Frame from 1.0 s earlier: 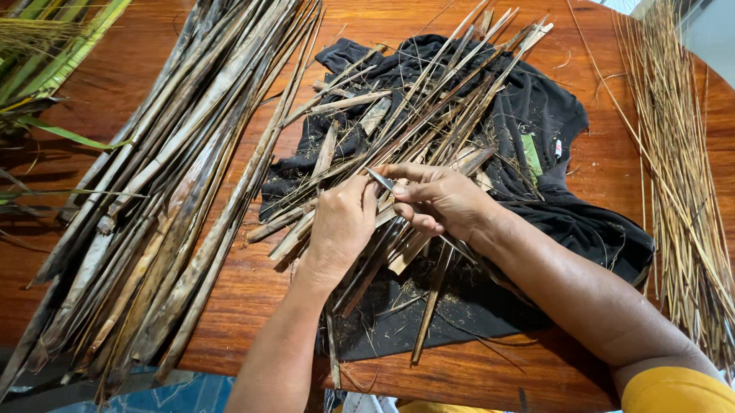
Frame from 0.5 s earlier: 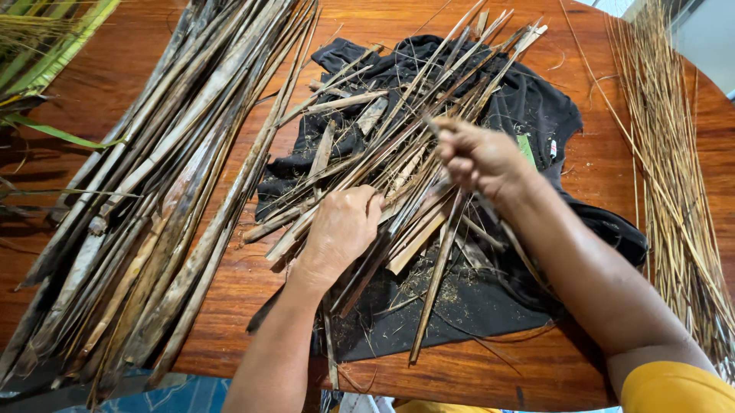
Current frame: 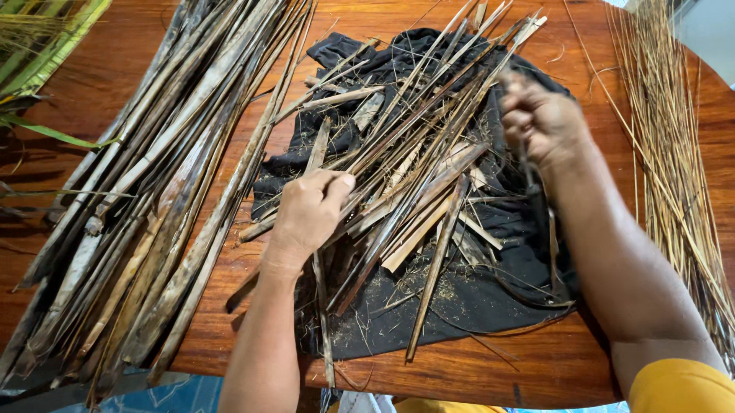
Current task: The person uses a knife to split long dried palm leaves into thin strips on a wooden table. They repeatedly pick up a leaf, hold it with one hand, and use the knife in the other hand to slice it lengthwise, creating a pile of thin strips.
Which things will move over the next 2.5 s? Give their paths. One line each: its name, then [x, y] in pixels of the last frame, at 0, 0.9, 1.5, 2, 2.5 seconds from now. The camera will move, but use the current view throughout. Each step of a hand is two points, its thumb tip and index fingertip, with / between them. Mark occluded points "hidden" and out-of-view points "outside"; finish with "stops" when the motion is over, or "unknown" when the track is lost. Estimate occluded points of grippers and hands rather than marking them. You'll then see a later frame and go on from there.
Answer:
small knife: [519, 138] [424, 183] [418, 194] [473, 151] [444, 170]
long dried palm leaf strip: [356, 174] [377, 174] [368, 171] [364, 171] [360, 176]
left hand: [347, 178]/[354, 190] [368, 184]/[366, 181] [361, 184]/[358, 179] [365, 189]/[361, 184] [356, 196]/[362, 196]
right hand: [517, 90]/[500, 79] [409, 164]/[394, 147] [404, 174]/[387, 162] [458, 119]/[451, 103] [427, 140]/[411, 123]

